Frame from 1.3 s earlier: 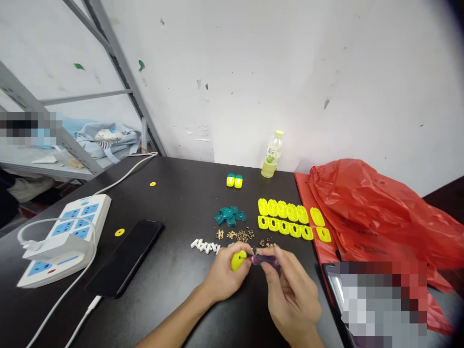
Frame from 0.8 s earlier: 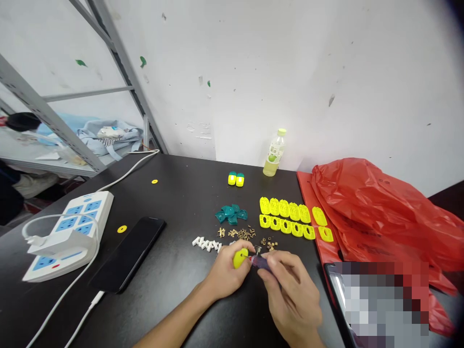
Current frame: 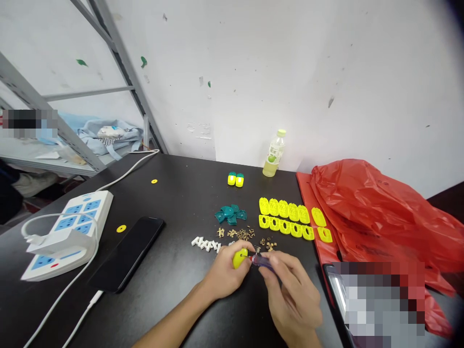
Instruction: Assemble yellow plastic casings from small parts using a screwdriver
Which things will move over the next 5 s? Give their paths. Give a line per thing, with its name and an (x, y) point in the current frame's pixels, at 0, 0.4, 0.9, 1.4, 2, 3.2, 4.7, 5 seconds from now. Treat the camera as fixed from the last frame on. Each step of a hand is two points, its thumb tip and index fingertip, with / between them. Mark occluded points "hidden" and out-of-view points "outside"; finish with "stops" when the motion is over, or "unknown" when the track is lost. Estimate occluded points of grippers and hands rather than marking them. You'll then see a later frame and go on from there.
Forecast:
purple-handled screwdriver: (261, 261) (264, 260) (265, 258) (261, 260) (261, 260) (260, 268) (248, 268) (242, 265)
long yellow casing base: (240, 257) (240, 257) (241, 257) (240, 257) (240, 257) (232, 253) (213, 238) (214, 241)
left hand: (252, 258)/(255, 255) (253, 258)/(257, 254) (253, 258)/(256, 254) (252, 257)/(254, 252) (251, 257)/(255, 252) (235, 244)/(244, 240) (220, 240)/(228, 235) (220, 245)/(230, 242)
right hand: (269, 271)/(271, 260) (271, 272)/(272, 254) (273, 268)/(277, 251) (272, 271)/(272, 259) (269, 271)/(269, 259) (268, 281)/(275, 265) (242, 267)/(240, 265) (247, 257)/(242, 278)

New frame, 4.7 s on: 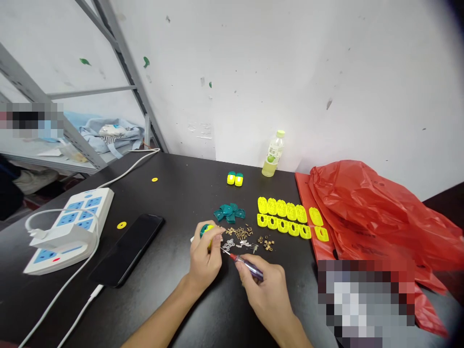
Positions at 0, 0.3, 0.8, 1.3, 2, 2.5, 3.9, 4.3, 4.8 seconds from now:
purple-handled screwdriver: (244, 264) (238, 261) (244, 261) (248, 257) (249, 254) (251, 254) (255, 257) (253, 262) (253, 261)
long yellow casing base: (210, 235) (211, 238) (211, 237) (212, 237) (215, 236) (214, 237) (221, 240) (221, 240) (219, 237)
teal plastic cap: (204, 230) (204, 238) (206, 232) (206, 230) (209, 229) (208, 229) (214, 227) hidden hidden
left hand: (217, 236)/(224, 232) (217, 241)/(227, 239) (218, 237)/(226, 232) (219, 235)/(226, 229) (221, 235)/(228, 228) (221, 235)/(228, 228) (227, 243)/(230, 235) (227, 246)/(227, 231) (225, 243)/(224, 227)
right hand: (238, 263)/(236, 261) (243, 254)/(238, 274) (244, 262)/(237, 263) (245, 259)/(247, 251) (255, 250)/(252, 242) (255, 252)/(256, 243) (258, 256)/(261, 241) (254, 268)/(258, 249) (254, 262)/(257, 244)

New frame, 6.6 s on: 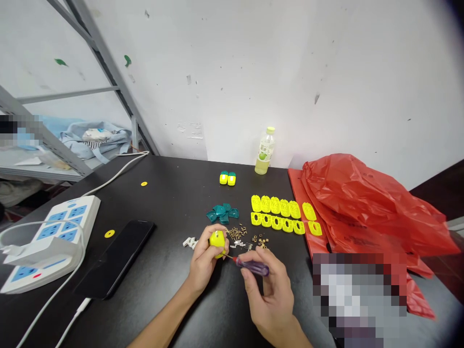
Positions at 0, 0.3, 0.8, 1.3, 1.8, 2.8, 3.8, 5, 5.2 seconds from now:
purple-handled screwdriver: (247, 265) (247, 264) (248, 266) (258, 252) (259, 243) (260, 242) (281, 239) (278, 237) (278, 236)
long yellow casing base: (218, 242) (216, 241) (218, 243) (225, 230) (234, 218) (239, 223) (236, 253) (236, 274) (236, 274)
yellow slotted casing cover: hidden hidden hidden hidden hidden hidden (232, 253) (230, 275) (230, 275)
left hand: (224, 248)/(223, 230) (223, 248)/(223, 230) (224, 250)/(224, 232) (232, 237)/(231, 218) (239, 221)/(242, 213) (241, 227)/(244, 219) (238, 256)/(242, 242) (212, 200)/(214, 196) (210, 206)/(211, 202)
right hand: (250, 272)/(258, 250) (249, 271)/(256, 248) (248, 275)/(253, 251) (254, 252)/(261, 236) (256, 245)/(258, 232) (257, 243)/(258, 232) (281, 235)/(288, 232) (283, 233)/(290, 231) (284, 233)/(292, 231)

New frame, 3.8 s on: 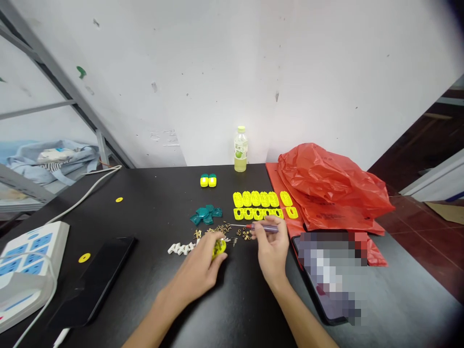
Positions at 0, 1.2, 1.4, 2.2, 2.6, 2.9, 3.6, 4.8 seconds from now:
purple-handled screwdriver: (259, 227) (257, 226) (256, 226) hidden hidden hidden hidden (233, 254)
long yellow casing base: (219, 248) (221, 268) (221, 268) (223, 268) (223, 269) (223, 269) (235, 265) (228, 268)
yellow slotted casing cover: (216, 249) (215, 270) (215, 270) (217, 269) (201, 256) (194, 260) (208, 263) (209, 246)
small white plastic slider: hidden (216, 268) (216, 268) (217, 269) hidden hidden hidden (210, 246)
left hand: (222, 251)/(226, 238) (194, 204)/(196, 200) (191, 210)/(193, 206) (225, 275)/(227, 268) (206, 260)/(210, 245) (201, 257)/(206, 256) (215, 255)/(216, 262) (214, 229)/(219, 240)
right hand: (258, 224)/(264, 220) (260, 221)/(267, 218) (261, 221)/(269, 218) (232, 272)/(222, 267) (229, 275)/(222, 265) (229, 282)/(223, 269) (240, 277)/(236, 263) (228, 249)/(234, 251)

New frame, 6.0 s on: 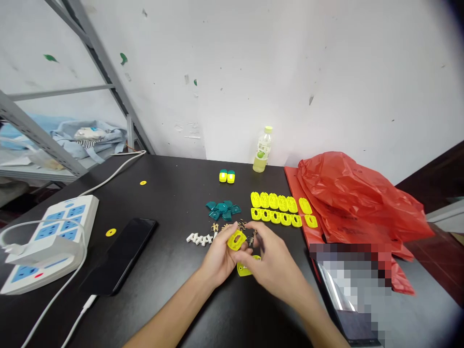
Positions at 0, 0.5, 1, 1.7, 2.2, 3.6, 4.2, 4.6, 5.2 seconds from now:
purple-handled screwdriver: (257, 242) (309, 228) (321, 229) (261, 247) (261, 249) (258, 238) (257, 240) (258, 239) (256, 243)
yellow slotted casing cover: (236, 241) (296, 226) (314, 233) stops
small white plastic slider: hidden hidden (241, 233) (244, 236) (244, 234) (176, 236) (179, 237) (178, 241) (180, 244)
left hand: (240, 224)/(239, 230) (243, 235)/(239, 229) (246, 232)/(240, 231) (250, 239)/(250, 233) (249, 238)/(249, 232) (177, 238)/(176, 236) (179, 236)/(182, 234) (178, 238)/(182, 234) (178, 239)/(186, 234)
right hand: (241, 250)/(244, 232) (290, 234)/(293, 222) (316, 240)/(309, 229) (256, 244)/(246, 243) (258, 246)/(246, 241) (258, 241)/(252, 240) (259, 242)/(250, 237) (259, 240)/(251, 233) (258, 243)/(249, 240)

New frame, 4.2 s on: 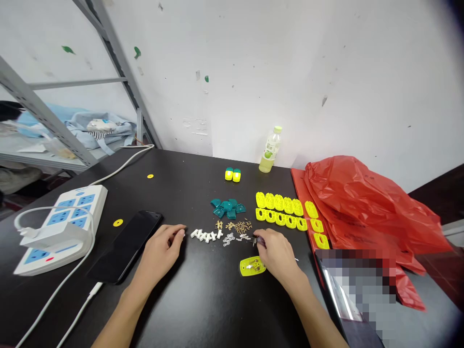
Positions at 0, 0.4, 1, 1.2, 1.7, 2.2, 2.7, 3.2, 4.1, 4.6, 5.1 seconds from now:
purple-handled screwdriver: (261, 241) (262, 239) (260, 243) (260, 244) (262, 244) (280, 238) (287, 245) (291, 243) (289, 243) (283, 247) (274, 262)
small white plastic slider: (184, 232) (183, 236) (184, 238) (187, 239) (191, 239) (194, 237) (198, 238) stops
left hand: (184, 231)/(186, 228) (183, 232)/(187, 229) (183, 234)/(190, 229) (185, 237)/(192, 230) (188, 239)/(195, 227) (196, 242)/(202, 230) (242, 264)/(248, 264) (249, 264)/(254, 273) (254, 267)/(258, 248) (257, 276)/(256, 265) (259, 275)/(257, 270)
right hand: (263, 242)/(254, 237) (263, 241)/(255, 233) (262, 243)/(252, 240) (262, 245)/(253, 242) (263, 246)/(252, 241) (272, 237)/(268, 232) (294, 229)/(291, 235) (302, 225)/(297, 232) (294, 229)/(293, 230) (272, 246)/(277, 235) (272, 265)/(265, 245)

